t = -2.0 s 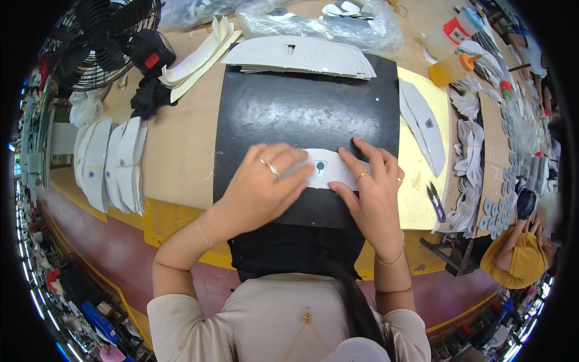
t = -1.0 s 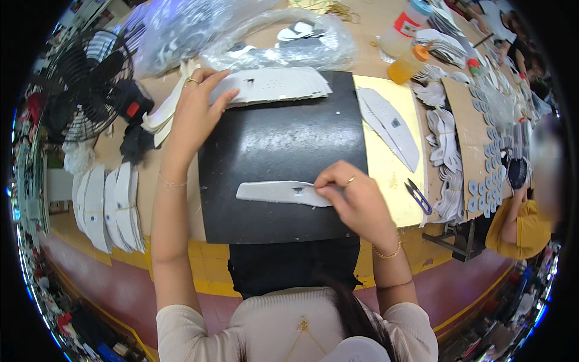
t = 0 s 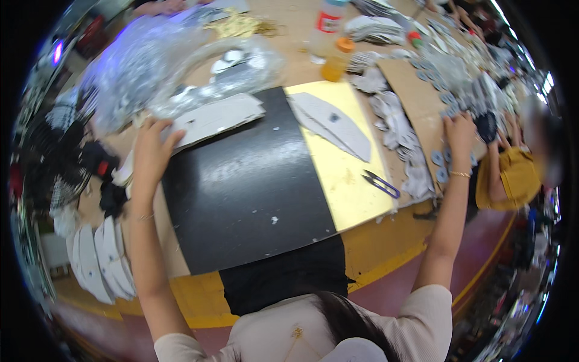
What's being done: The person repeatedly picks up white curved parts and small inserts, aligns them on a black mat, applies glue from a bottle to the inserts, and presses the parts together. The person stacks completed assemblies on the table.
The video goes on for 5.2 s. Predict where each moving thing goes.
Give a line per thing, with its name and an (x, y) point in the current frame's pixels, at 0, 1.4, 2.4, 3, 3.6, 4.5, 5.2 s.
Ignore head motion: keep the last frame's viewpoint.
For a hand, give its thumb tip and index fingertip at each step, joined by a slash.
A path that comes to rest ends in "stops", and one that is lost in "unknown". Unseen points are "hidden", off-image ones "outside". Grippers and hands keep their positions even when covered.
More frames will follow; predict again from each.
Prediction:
white curved part with cutout: (210, 119) (275, 224) (291, 249) (275, 232) (273, 228) (272, 227) (270, 223)
small pale blue logo insert: hidden (267, 222) (261, 220) (252, 218) stops
left hand: (179, 132)/(168, 124) (245, 235)/(231, 221) (262, 257)/(255, 229) (241, 234)/(235, 223) (241, 232)/(231, 217) (239, 230)/(229, 213) (236, 234)/(238, 212)
right hand: (446, 118)/(454, 120) (302, 208)/(303, 194) (319, 229)/(321, 221) (309, 216)/(312, 208) (306, 213)/(310, 205) (305, 210)/(308, 203) (305, 210)/(296, 193)

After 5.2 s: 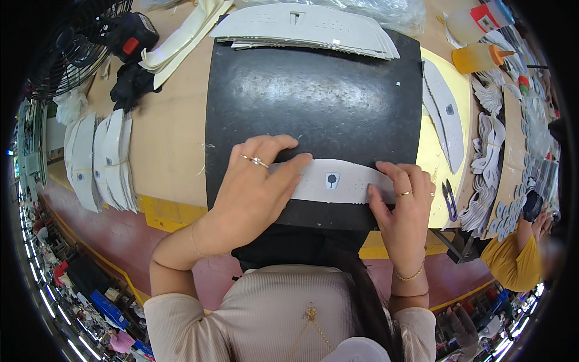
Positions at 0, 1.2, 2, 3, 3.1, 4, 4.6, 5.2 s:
white curved part with cutout: (327, 180) (330, 182) (329, 179) (323, 181) (320, 187) (448, 113) stops
white curved part with cutout: (303, 25) (303, 25) (303, 25) (303, 25) (303, 25) (305, 25) (258, 34) (338, 283)
small pale blue logo insert: (332, 180) (332, 182) (333, 181) (331, 183) (331, 190) (451, 112) stops
left hand: (288, 182)/(304, 157) (301, 197)/(319, 176) (301, 215)/(320, 189) (229, 134)/(247, 107) (221, 94)/(230, 66) (248, 22)/(238, 4) (217, 30)/(217, 21) (286, 305)/(304, 301)
right hand: (378, 187)/(381, 166) (360, 200)/(343, 171) (362, 218)/(339, 190) (353, 195)/(361, 177) (356, 200)/(362, 192) (512, 185)/(513, 192) (516, 189)/(517, 192) (372, 168)/(373, 151)

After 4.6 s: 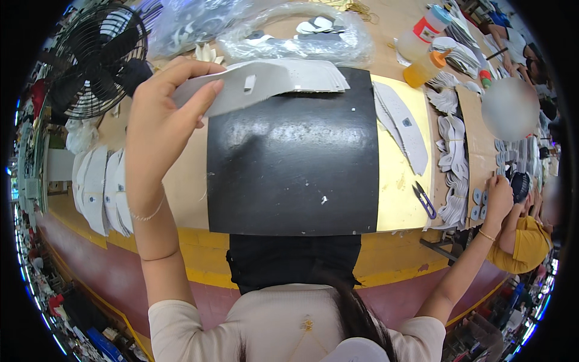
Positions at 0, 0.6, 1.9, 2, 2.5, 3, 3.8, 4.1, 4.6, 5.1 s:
white curved part with cutout: (242, 86) (321, 270) (319, 232) (320, 232) (319, 230) (315, 186) stops
small pale blue logo insert: hidden (325, 168) (315, 176) stops
left hand: (217, 83)/(216, 77) (277, 289)/(291, 283) (294, 219)/(295, 215) (292, 220)/(296, 215) (293, 220)/(295, 212) (283, 186)/(273, 171) stops
right hand: (495, 175)/(498, 179) (342, 180)/(339, 165) (355, 224)/(353, 223) (355, 225)/(353, 222) (355, 223)/(354, 217) (355, 180)/(362, 182) stops

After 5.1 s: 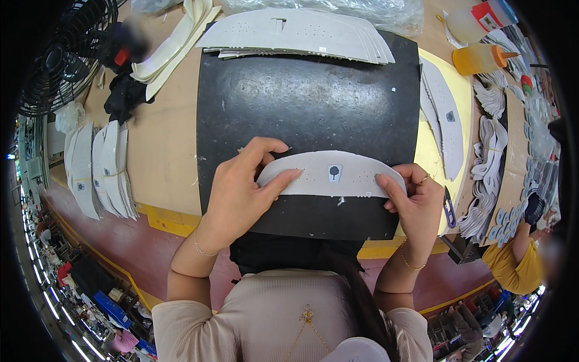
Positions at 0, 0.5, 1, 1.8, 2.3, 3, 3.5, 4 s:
white curved part with cutout: (330, 173) (331, 173) (332, 173) (331, 170) (322, 174) (449, 127) stops
white curved part with cutout: (289, 32) (289, 32) (289, 32) (289, 32) (289, 32) (309, 32) (252, 192) (339, 261)
small pale blue logo insert: (335, 172) (335, 172) (335, 172) (335, 171) (333, 176) (453, 127) stops
small pale blue logo insert: hidden hidden hidden hidden hidden hidden (502, 193) (334, 183)
left hand: (294, 172)/(281, 149) (295, 172)/(286, 151) (291, 186)/(323, 161) (301, 206)/(328, 182) (258, 32)/(252, 5) (247, 22)/(240, 7) (207, 217)/(208, 203) (316, 268)/(312, 261)
right hand: (379, 175)/(385, 175) (379, 175)/(385, 175) (376, 187)/(351, 155) (364, 211)/(347, 182) (348, 177)/(355, 174) (494, 217)/(496, 222) (497, 201)/(498, 201) (362, 193)/(363, 173)

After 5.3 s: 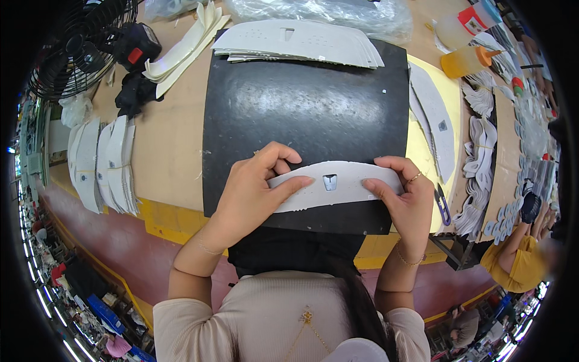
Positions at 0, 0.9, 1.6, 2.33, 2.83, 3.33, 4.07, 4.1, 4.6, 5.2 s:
white curved part with cutout: (327, 183) (331, 202) (327, 181) (327, 182) (327, 181) (326, 181) (328, 179) (328, 179) (329, 174) (351, 152)
small pale blue logo insert: (330, 180) (330, 180) (330, 180) (330, 180) (330, 180) (330, 180) (331, 179) (331, 179) (332, 173) (359, 157)
left hand: (305, 180)/(294, 163) (302, 202)/(302, 162) (291, 177)/(283, 137) (293, 174)/(286, 137) (292, 177)/(286, 137) (292, 174)/(288, 141) (300, 208)/(317, 181) (299, 212)/(317, 184) (304, 210)/(322, 186) (259, 33)/(249, 20)
right hand: (365, 181)/(376, 164) (372, 207)/(384, 191) (368, 192)/(380, 180) (368, 190)/(379, 177) (368, 189)/(379, 176) (368, 187)/(378, 173) (353, 214)/(343, 182) (352, 218)/(342, 186) (351, 193)/(338, 163) (389, 170)/(395, 166)

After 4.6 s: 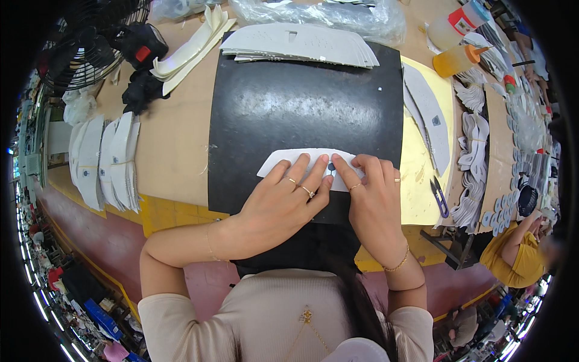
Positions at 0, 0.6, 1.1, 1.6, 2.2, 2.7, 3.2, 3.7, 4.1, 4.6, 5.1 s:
white curved part with cutout: (328, 169) (348, 147) (429, 120) stops
white curved part with cutout: (298, 43) (301, 44) (292, 48) (302, 154) (334, 271) (321, 225) (318, 223) (318, 172) stops
small pale blue logo insert: (331, 167) (358, 151) (432, 119) stops
small pale blue logo insert: hidden hidden hidden (509, 212) (318, 166) stops
left hand: (306, 203)/(323, 179) (262, 37)/(252, 25) (244, 48)/(247, 36) (245, 167)/(258, 154) (296, 276)/(314, 272) (298, 226)/(303, 220) (298, 223)/(302, 215) (284, 173)/(274, 152) stops
right hand: (350, 187)/(338, 157) (386, 161)/(392, 157) (491, 205)/(497, 206) (513, 217)/(511, 218) (323, 211)/(324, 187) (347, 227)/(346, 219) (351, 223)/(351, 215) (342, 176)/(354, 155) (344, 175)/(354, 162) stops

